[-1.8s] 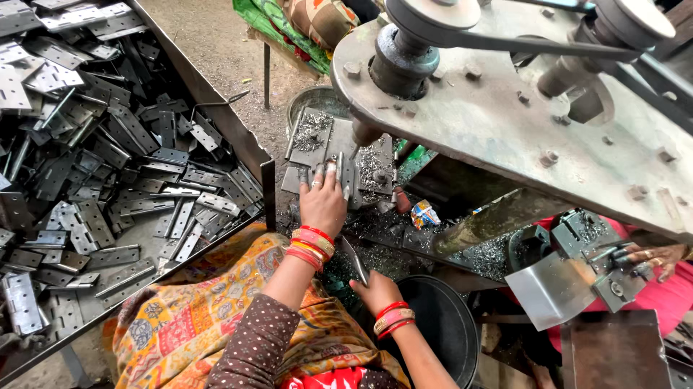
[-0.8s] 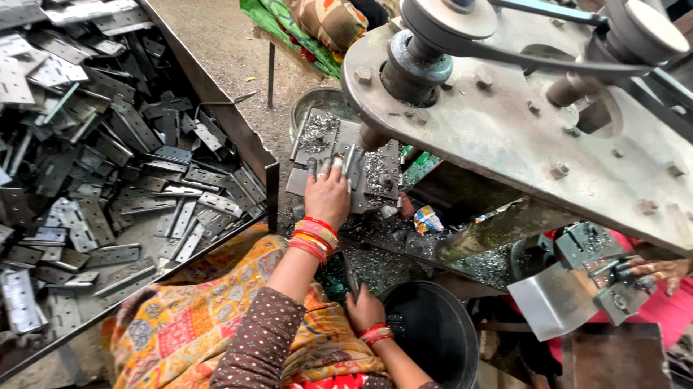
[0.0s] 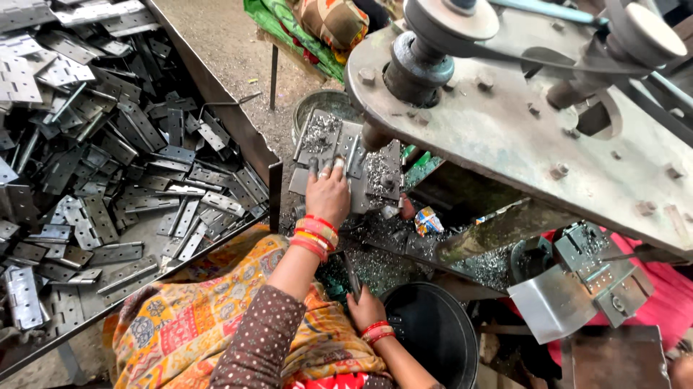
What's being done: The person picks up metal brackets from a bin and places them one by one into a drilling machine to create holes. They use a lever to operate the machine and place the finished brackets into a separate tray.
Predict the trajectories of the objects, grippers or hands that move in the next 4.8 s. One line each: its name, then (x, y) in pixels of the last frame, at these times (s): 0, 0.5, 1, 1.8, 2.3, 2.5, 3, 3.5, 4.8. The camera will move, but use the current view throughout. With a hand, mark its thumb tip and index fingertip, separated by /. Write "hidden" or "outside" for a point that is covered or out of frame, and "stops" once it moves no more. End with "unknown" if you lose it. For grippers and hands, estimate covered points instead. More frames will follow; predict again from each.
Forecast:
steel drill feed lever: (352, 277) (354, 277) (372, 258) (382, 256) (385, 257) (383, 255) (384, 259) (383, 259) (371, 262)
steel hinge bracket: (90, 223) (90, 223) (90, 223) (92, 216) (86, 213) (79, 212) (85, 212) (93, 206) (157, 208)
left hand: (346, 185)/(342, 178) (350, 178)/(348, 169) (211, 218)/(207, 204) (105, 230)/(88, 221) (105, 204)/(97, 208) (93, 213)/(81, 209) (122, 220)/(92, 209) (123, 223)/(87, 206) (148, 207)/(125, 193)
right hand: (347, 293)/(359, 292) (350, 292)/(362, 294) (371, 283)/(383, 287) (379, 278)/(391, 282) (377, 279)/(390, 283) (380, 279)/(391, 282) (375, 281)/(387, 286) (376, 282)/(388, 285) (366, 284)/(379, 284)

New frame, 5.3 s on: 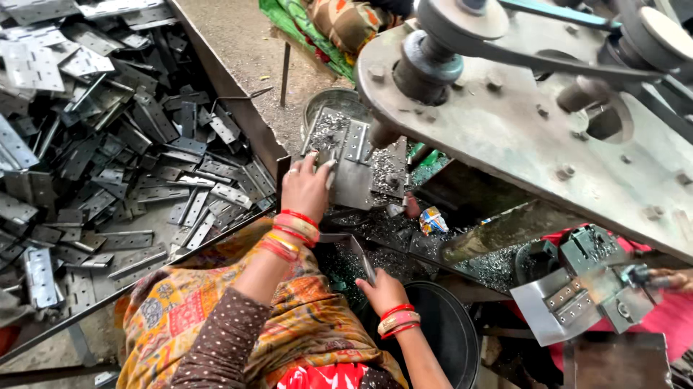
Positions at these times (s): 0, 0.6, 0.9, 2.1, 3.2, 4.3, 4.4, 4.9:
steel drill feed lever: (363, 260) (363, 261) (363, 262) (353, 275) (360, 268) (363, 261) stops
steel hinge bracket: (325, 165) (356, 183) (353, 174) (356, 164) (361, 144) (368, 183) (365, 181) (361, 182)
left hand: (325, 177)/(324, 161) (353, 202)/(348, 185) (347, 187)/(344, 172) (349, 181)/(348, 175) (355, 170)/(355, 167) (361, 200)/(362, 190) (358, 189)/(360, 178) (350, 200)/(347, 183)
right hand: (358, 281)/(374, 280) (357, 281)/(374, 282) (357, 282)/(375, 284) (350, 292)/(362, 292) (356, 288)/(369, 291) (358, 281)/(374, 283) stops

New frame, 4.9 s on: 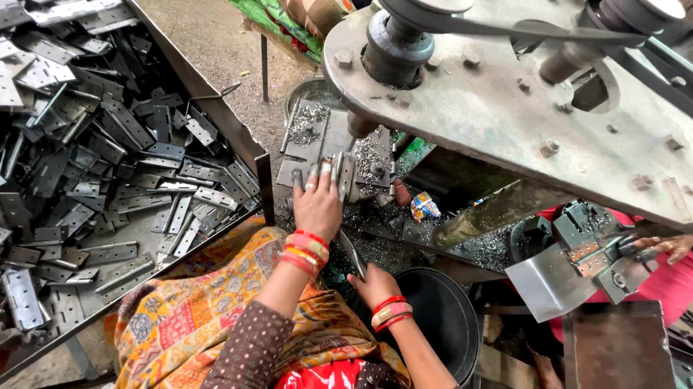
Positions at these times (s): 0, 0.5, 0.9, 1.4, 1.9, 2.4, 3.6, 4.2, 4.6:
steel drill feed lever: (353, 255) (349, 266) (351, 264) (357, 253) (358, 253) (352, 266) (356, 261) (366, 242) (378, 243)
steel hinge bracket: (342, 176) (328, 145) (327, 150) (338, 160) (340, 155) (339, 153) (339, 135) (339, 128) (339, 128)
dark steel hinge bracket: (12, 211) (12, 211) (12, 211) (12, 211) (12, 211) (12, 211) (12, 211) (12, 211) outside
left hand: (332, 195)/(328, 178) (315, 170)/(311, 160) (313, 158)/(313, 140) (333, 183)/(332, 175) (336, 177)/(335, 173) (335, 176)/(333, 170) (336, 167)/(335, 162) (213, 210)/(209, 195) (38, 216)/outside
right hand: (349, 278)/(367, 279) (347, 283)/(359, 276) (350, 286)/(367, 285) (353, 277)/(373, 276) (352, 276)/(374, 275) (350, 282)/(361, 283) (353, 281)/(367, 283) (363, 266)/(381, 268) (373, 265)/(386, 262)

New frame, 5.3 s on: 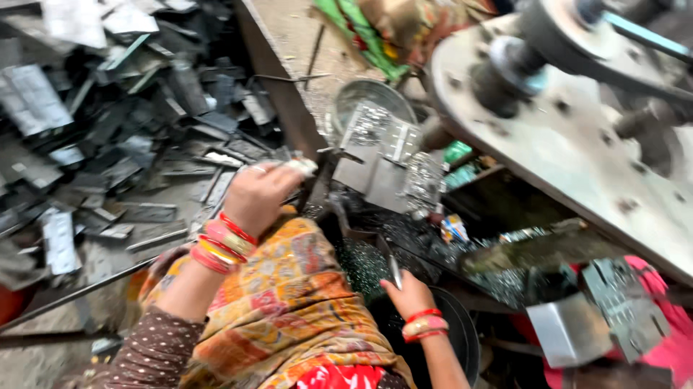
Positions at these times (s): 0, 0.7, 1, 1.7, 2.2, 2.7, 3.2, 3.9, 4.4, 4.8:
steel drill feed lever: (391, 263) (383, 260) (381, 259) (377, 265) (372, 264) (369, 265) (373, 270) (367, 269) (383, 259) (386, 262)
dark steel hinge bracket: (295, 169) (380, 184) (381, 172) (385, 164) (385, 156) (387, 146) (391, 144) (389, 139) (384, 168) (400, 205)
left hand: (282, 188)/(300, 172) (380, 205)/(379, 190) (378, 195)/(376, 183) (381, 189)/(379, 182) (380, 182)/(377, 176) (381, 174)/(379, 168) (386, 171)/(384, 167) (383, 168)/(383, 166) (378, 204)/(377, 198) (405, 216)/(406, 202)
right hand: (383, 282)/(396, 279) (374, 279)/(390, 279) (374, 280)/(391, 282) (371, 289)/(387, 293) (367, 283)/(379, 286) (364, 284)/(374, 286) (367, 285)/(380, 289) (363, 284)/(374, 283) (377, 278)/(393, 279) (378, 279)/(393, 281)

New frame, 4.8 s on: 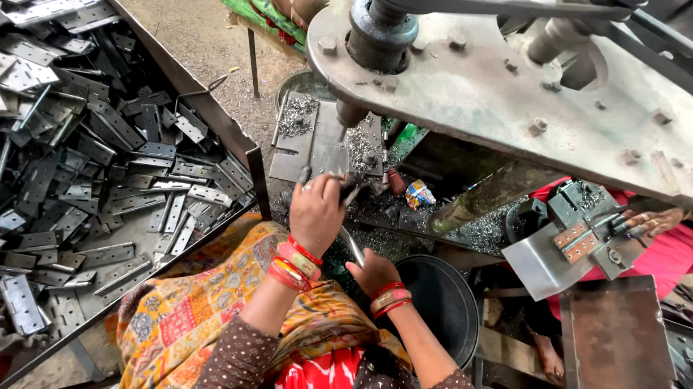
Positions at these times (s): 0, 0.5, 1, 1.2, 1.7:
dark steel hinge bracket: (344, 187) (327, 167) stops
left hand: (341, 196)/(339, 182) (330, 184)/(310, 169) (329, 191)/(321, 180) (326, 182)/(322, 169) (324, 186)/(322, 176)

